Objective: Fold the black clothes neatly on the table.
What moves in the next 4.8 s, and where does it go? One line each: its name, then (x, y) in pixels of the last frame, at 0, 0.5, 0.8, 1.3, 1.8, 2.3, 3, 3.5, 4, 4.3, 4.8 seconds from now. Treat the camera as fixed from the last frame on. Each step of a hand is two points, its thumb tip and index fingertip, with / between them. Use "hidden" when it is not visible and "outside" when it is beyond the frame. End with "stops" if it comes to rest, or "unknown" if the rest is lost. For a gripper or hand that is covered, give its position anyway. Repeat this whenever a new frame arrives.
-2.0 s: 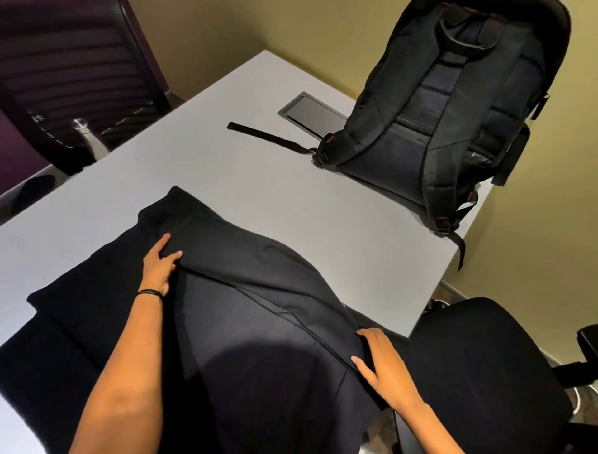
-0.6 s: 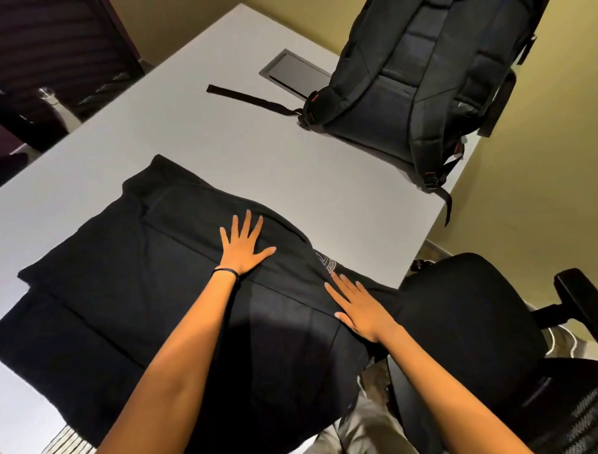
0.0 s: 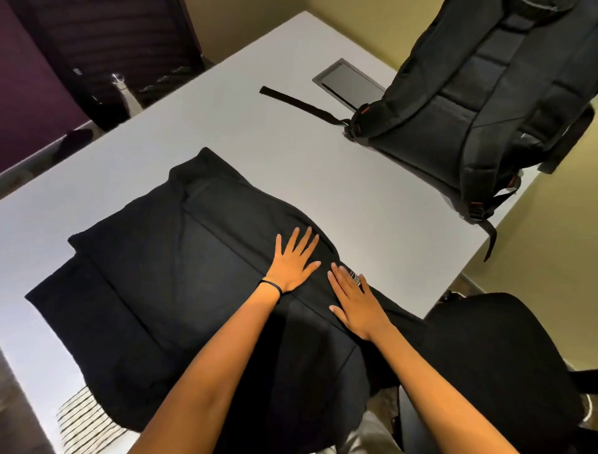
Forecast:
black sweatshirt: (229, 304) (238, 312) (238, 322) (238, 327) (221, 309) (220, 311) (211, 308) (221, 305) hidden hidden hidden
left hand: (318, 260)/(313, 234) (288, 266)/(286, 236) (217, 317)/(207, 285) (176, 437)/(163, 411) (208, 437)/(197, 430) outside/(234, 429) (245, 443)/(244, 428) (265, 446)/outside unknown
right hand: (331, 305)/(333, 277) (335, 307)/(336, 272) (310, 296)/(299, 269) (200, 297)/(181, 275) (130, 283)/(109, 268) (122, 254)/(80, 251) (91, 256)/(86, 257) (106, 221)/(103, 223) unknown

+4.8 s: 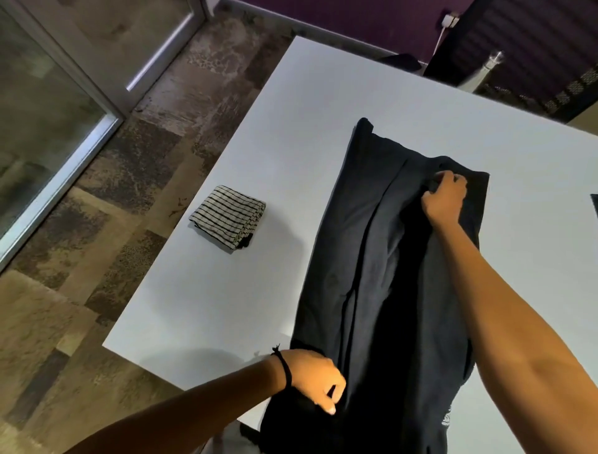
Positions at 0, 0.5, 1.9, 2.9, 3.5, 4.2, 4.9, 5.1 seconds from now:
black sweatshirt: hidden (388, 289) (393, 308) (404, 320) (398, 317) (398, 314) (394, 324) (393, 330)

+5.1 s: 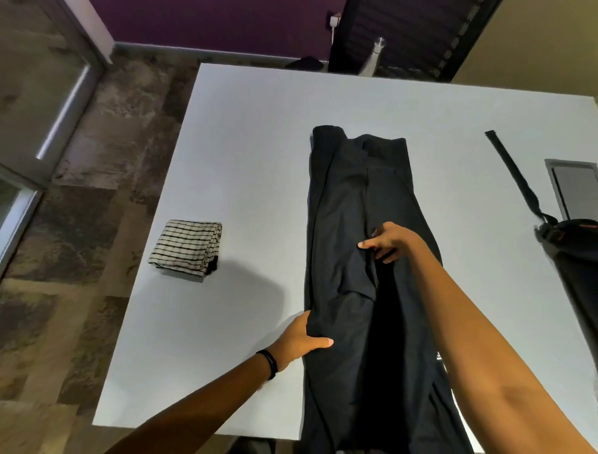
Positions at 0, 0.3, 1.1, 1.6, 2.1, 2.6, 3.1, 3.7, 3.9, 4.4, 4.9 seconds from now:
black sweatshirt: (372, 295) (372, 304) (370, 312) (370, 317) stops
left hand: (334, 338)/(329, 314) (332, 354)/(328, 328) (328, 359)/(327, 342) (329, 370)/(324, 351) (350, 396)/(346, 367) (350, 405)/(340, 396) (388, 342)/(384, 344) (380, 317)/(388, 327) (380, 337)/(384, 345) (373, 345)/(367, 313) (368, 382)/(372, 348)
right hand: (357, 249)/(369, 246) (365, 268)/(382, 267) (361, 329)/(382, 339) (368, 346)/(383, 355) (415, 344)/(432, 343) (430, 348)/(436, 358) (409, 363)/(420, 374) (421, 353)/(429, 360) (400, 366)/(413, 379) (427, 360)/(423, 342) (384, 371)/(396, 333)

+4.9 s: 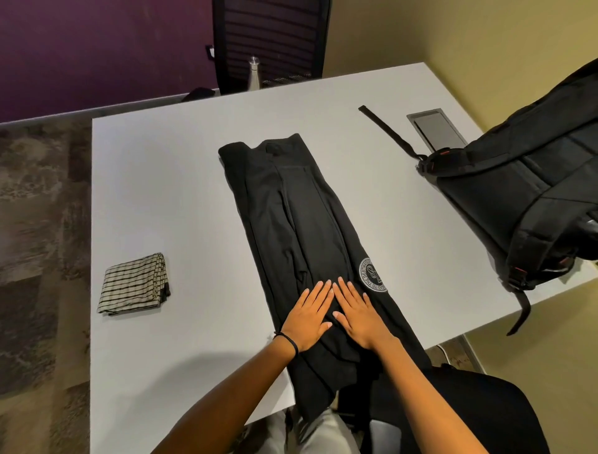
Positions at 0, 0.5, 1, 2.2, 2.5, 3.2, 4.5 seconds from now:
black sweatshirt: (316, 279) (315, 274) (304, 249) (295, 224) (297, 220) (290, 203) (309, 257)
left hand: (332, 330)/(329, 304) (283, 257)/(285, 238) (250, 199)/(238, 188) (230, 152)/(230, 157) (227, 137)/(228, 145) (213, 99)/(214, 101) (264, 234)/(248, 220)
right hand: (335, 311)/(340, 281) (336, 238)/(328, 241) (318, 176)/(317, 170) (288, 142)/(293, 141) (290, 129)/(295, 127) (293, 93)/(297, 88) (337, 206)/(340, 199)

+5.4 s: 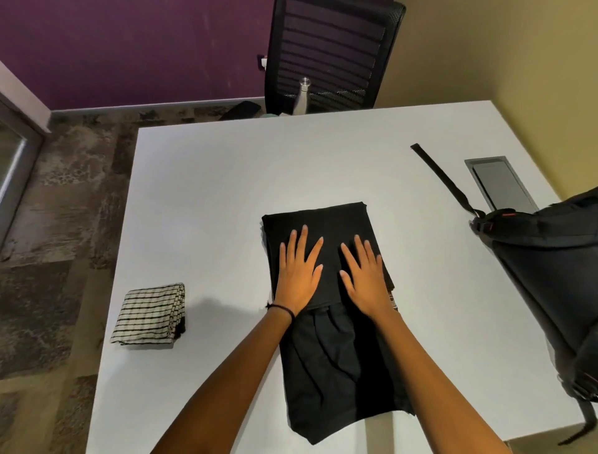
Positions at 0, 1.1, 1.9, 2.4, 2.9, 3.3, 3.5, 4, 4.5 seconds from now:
black sweatshirt: (335, 316) (338, 314) (337, 318) (335, 315) (334, 311) (337, 303) (340, 287) (335, 263) (329, 247)
left hand: (319, 265)/(317, 238) (316, 286)/(323, 253) (309, 396)/(336, 358) (312, 434)/(345, 390) (303, 429)/(336, 405) (342, 384)/(352, 371) (333, 340)/(338, 345) (291, 235)/(300, 237) (282, 211)/(282, 222)
right hand: (344, 267)/(346, 243) (338, 274)/(340, 250) (401, 361)/(402, 332) (399, 413)/(411, 361) (411, 403)/(405, 366) (425, 370)/(410, 365) (430, 329)/(414, 332) (385, 228)/(380, 225) (362, 200)/(361, 200)

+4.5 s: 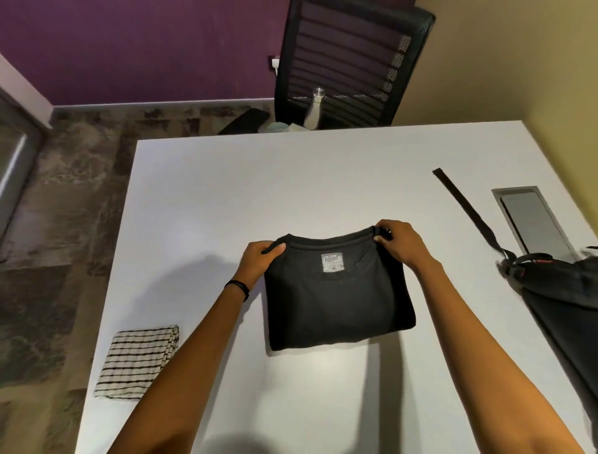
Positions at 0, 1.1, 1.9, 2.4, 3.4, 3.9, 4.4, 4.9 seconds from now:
black sweatshirt: (336, 290) (332, 289) (330, 291) (330, 292) (330, 295) (319, 314) (286, 364) (262, 393)
left hand: (284, 246)/(284, 257) (327, 279)/(320, 251) (331, 293)/(318, 266) (299, 282)/(293, 258) (279, 293)/(267, 281) (255, 318)/(250, 309) (218, 342)/(218, 320) (248, 407)/(247, 355)
right hand: (377, 236)/(375, 235) (337, 275)/(340, 256) (338, 276)/(341, 252) (365, 282)/(367, 260) (375, 283)/(389, 274) (361, 331)/(378, 322) (305, 408)/(326, 394) (283, 438)/outside

